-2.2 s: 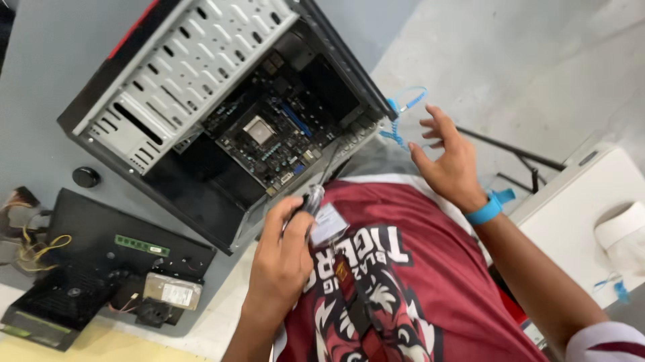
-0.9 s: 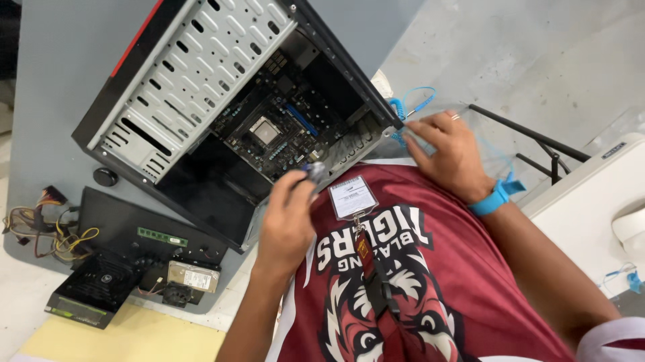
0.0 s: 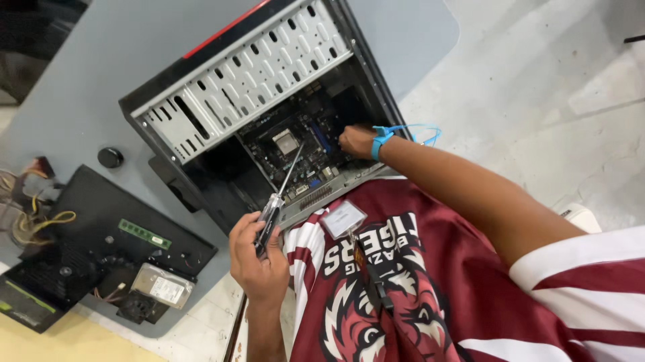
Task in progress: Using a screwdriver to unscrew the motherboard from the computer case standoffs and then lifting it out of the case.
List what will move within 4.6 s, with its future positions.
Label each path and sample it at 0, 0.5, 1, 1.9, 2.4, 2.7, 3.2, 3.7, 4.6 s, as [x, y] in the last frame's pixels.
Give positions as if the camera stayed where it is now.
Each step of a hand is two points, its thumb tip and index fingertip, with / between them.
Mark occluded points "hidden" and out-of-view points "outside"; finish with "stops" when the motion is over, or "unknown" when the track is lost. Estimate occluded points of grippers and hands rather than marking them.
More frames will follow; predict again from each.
screwdriver with clear and black handle: [276, 201] [281, 196] [277, 200] [272, 205] [159, 291] [127, 330] [326, 195] [339, 180] [343, 192]
left hand: [274, 234]/[263, 231] [294, 206]/[279, 195] unknown
right hand: [345, 154]/[353, 156] [328, 172]/[329, 165] [348, 187]/[342, 189] [323, 220]/[314, 222] [341, 191]/[334, 191] [360, 167]/[355, 166] [409, 144]/[415, 121] [411, 150]/[415, 131] [412, 149]/[416, 130]

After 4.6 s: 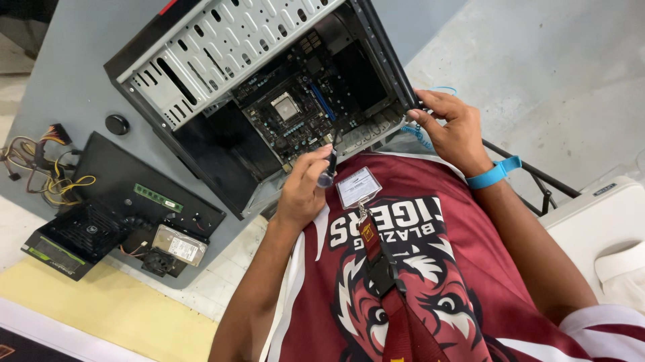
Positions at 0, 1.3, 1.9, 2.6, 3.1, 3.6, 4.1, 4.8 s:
screwdriver with clear and black handle: [330, 165] [328, 163] [333, 159] [333, 156] [338, 163] [334, 157] [325, 133] [330, 135]
left hand: [338, 175]/[330, 166] [332, 175]/[329, 166] [342, 172]/[335, 160] [341, 168]/[335, 156] [339, 174]/[341, 164] [341, 166]/[337, 152] [336, 144]/[328, 123] [340, 147]/[335, 126]

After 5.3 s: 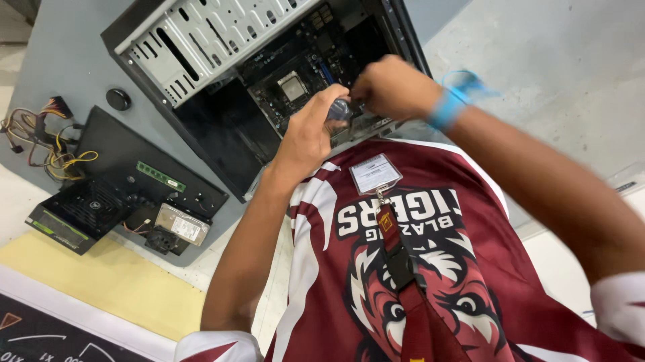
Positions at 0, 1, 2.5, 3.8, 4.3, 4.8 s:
screwdriver with clear and black handle: [340, 110] [325, 114] [338, 145] [342, 152] [330, 145] [326, 138]
left hand: [319, 131]/[347, 100] [335, 126]/[333, 104] [352, 160]/[354, 141] [370, 172]/[338, 150] [361, 159]/[316, 165] [340, 157]/[327, 135]
right hand: [370, 111]/[363, 108] [354, 111]/[359, 115] [342, 127]/[347, 124] [346, 125]/[348, 131] [346, 117]/[338, 126] [343, 128]/[345, 131]

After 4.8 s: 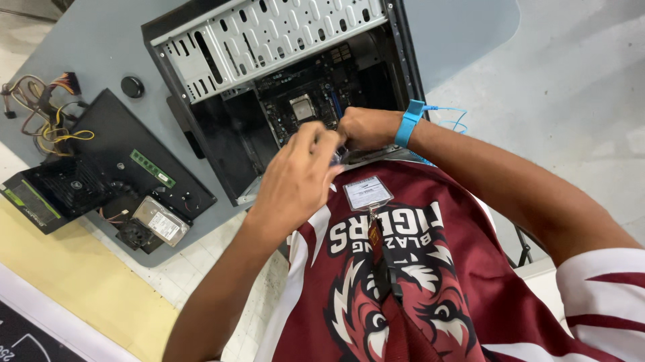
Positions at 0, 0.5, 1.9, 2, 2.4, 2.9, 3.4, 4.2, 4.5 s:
screwdriver with clear and black handle: [339, 152] [330, 148] [343, 148] [342, 148] [336, 141] [325, 136] [294, 149] [339, 128] [336, 129]
left hand: [348, 171]/[339, 149] [353, 173]/[351, 138] [356, 167]/[335, 145] [363, 173]/[329, 152] [362, 161]/[332, 130] [315, 146]/[325, 133] [274, 168]/[283, 153] [329, 135]/[344, 128] [323, 129]/[340, 126]
right hand: [347, 152]/[348, 155] [349, 149]/[349, 153] [348, 153]/[344, 155] [347, 153]/[345, 157] [352, 146]/[348, 153] [360, 141]/[351, 138] [350, 137]/[354, 139] [345, 142]/[342, 146] [348, 144]/[347, 147]

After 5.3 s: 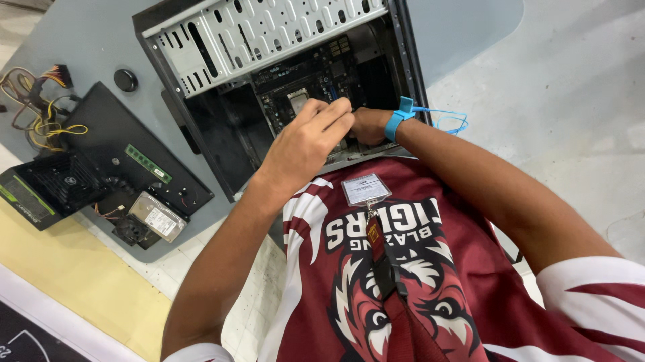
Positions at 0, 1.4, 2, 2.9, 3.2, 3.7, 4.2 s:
left hand: [340, 128]/[355, 123] [353, 160]/[347, 143] [368, 158]/[346, 159] [375, 171]/[339, 161] [372, 168]/[360, 149] [357, 155]/[368, 150] [356, 157]/[352, 153]
right hand: [347, 139]/[355, 144] [340, 146]/[345, 148] [332, 141]/[352, 144] [352, 154]/[342, 148] [361, 159]/[348, 154] [353, 162]/[342, 150] [346, 163]/[334, 148]

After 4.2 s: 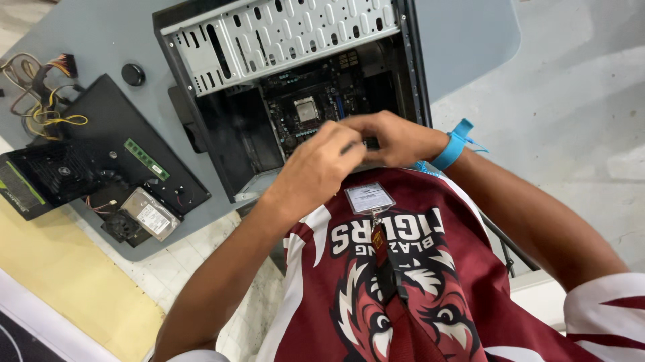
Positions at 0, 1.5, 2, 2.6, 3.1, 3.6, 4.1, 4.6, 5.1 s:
left hand: [365, 163]/[360, 160] [366, 169]/[362, 140] [358, 163]/[345, 148] [359, 159]/[358, 142] [368, 165]/[345, 141] [361, 170]/[365, 132] [362, 167]/[351, 143] [359, 173]/[360, 136] [366, 167]/[349, 146]

